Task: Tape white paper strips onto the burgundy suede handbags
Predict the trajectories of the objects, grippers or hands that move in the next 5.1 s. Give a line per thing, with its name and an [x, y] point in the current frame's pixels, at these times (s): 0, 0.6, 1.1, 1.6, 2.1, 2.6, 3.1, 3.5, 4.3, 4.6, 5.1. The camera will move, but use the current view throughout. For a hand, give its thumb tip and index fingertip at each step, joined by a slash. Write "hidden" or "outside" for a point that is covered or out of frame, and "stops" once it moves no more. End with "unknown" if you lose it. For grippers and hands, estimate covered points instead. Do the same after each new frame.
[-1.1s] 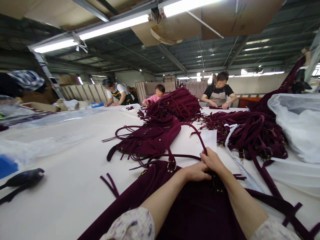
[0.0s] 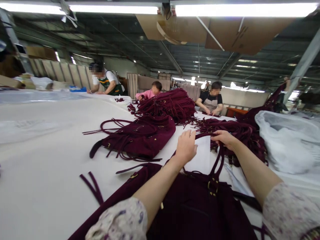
burgundy suede handbag: [187, 208] [195, 187] [204, 184] [200, 187] [183, 207] [187, 199] [189, 201] [187, 202] [188, 202] [187, 202] [184, 224]
small white tape strip: hidden hidden hidden hidden [207, 158] [211, 127] [216, 133] [215, 135] [213, 133] [210, 125] [200, 140]
left hand: [196, 146]/[197, 135] [215, 134]/[210, 132] [216, 132]/[212, 132] [219, 130]/[214, 133] [214, 136]/[208, 141] [213, 133]/[214, 132] [212, 133]/[216, 135] [210, 135]/[214, 134] [209, 132]/[214, 131] [209, 129]/[212, 127] [198, 159]/[203, 153]
right hand: [209, 139]/[212, 138] outside outside outside [218, 189]/[210, 188] [216, 157]/[210, 158] [215, 135]/[216, 136] [213, 136]/[214, 136] [214, 124]/[219, 125] [212, 108]/[214, 111] [208, 139]/[207, 139]

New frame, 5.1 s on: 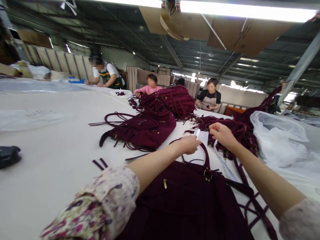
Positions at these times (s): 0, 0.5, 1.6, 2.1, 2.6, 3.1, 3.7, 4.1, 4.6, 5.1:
burgundy suede handbag: [182, 200] [172, 222] [185, 203] [197, 239] outside outside outside outside [185, 230] [185, 236]
small white tape strip: [198, 134] [198, 144] stops
left hand: [196, 150]/[200, 145] [154, 189]/[156, 169] [191, 158]/[189, 154] [203, 176]/[203, 171] unknown

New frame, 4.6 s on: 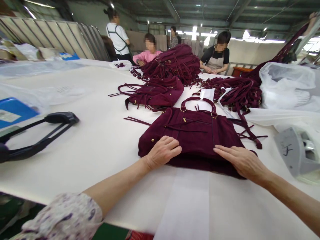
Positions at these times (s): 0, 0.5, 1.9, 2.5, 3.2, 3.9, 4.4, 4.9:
burgundy suede handbag: [195, 140] [195, 140] [191, 138] [189, 139] [195, 142] stops
left hand: [179, 150]/[180, 150] [177, 143]/[186, 136] [189, 166]/[197, 161] [194, 167]/[210, 160] [196, 172]/[206, 168] [141, 157]/[141, 152] [143, 149]/[148, 140] [139, 161]/[150, 152]
right hand: [228, 159]/[214, 153] [213, 152]/[209, 142] [225, 159]/[212, 150] [250, 176]/[233, 163] [215, 172]/[206, 157] [194, 179]/[184, 155] [193, 176]/[178, 169] [192, 175]/[180, 165]

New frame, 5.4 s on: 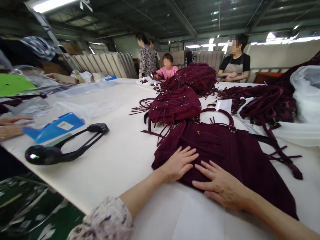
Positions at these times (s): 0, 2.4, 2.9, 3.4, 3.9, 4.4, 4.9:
burgundy suede handbag: [218, 160] [208, 154] stops
long white paper strip: [200, 220] [200, 220] [205, 112] [210, 99] [213, 141] [214, 145] [203, 128]
right hand: [207, 194]/[194, 184] [214, 116]/[217, 115] [214, 103]/[214, 106] [211, 106]/[210, 106] [220, 162]/[212, 154] [231, 161]/[217, 148] [215, 120]/[212, 118]

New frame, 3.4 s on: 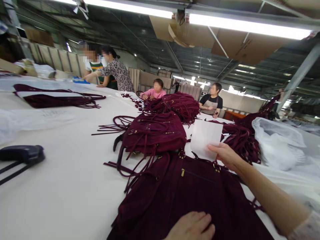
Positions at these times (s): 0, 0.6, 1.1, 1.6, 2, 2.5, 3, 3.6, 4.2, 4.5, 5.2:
long white paper strip: [206, 139] [204, 185] [205, 192] [196, 170] [208, 132] [202, 133] [203, 183] [204, 203] [202, 205] [200, 204] [199, 204]
left hand: outside/[216, 231] outside/[216, 223] [206, 236]/outside [207, 238]/[211, 219] [207, 232]/[211, 226] [209, 237]/[211, 229] [209, 237]/[216, 226] outside outside outside outside
right hand: [208, 146]/[205, 145] [216, 225]/[205, 209] [229, 223]/[211, 201] [206, 159]/[202, 156] [205, 138]/[204, 140] [203, 138]/[205, 136] unknown

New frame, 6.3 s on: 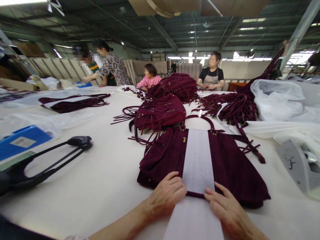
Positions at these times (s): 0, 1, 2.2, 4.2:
long white paper strip: [198, 163] [199, 168] [199, 162] [199, 148]
left hand: [184, 194]/[186, 196] [190, 203]/[197, 195] [187, 176]/[185, 156] [203, 166]/[201, 162]
right hand: [216, 210]/[209, 210] [203, 227]/[194, 223] [210, 178]/[205, 170] [315, 154]/outside

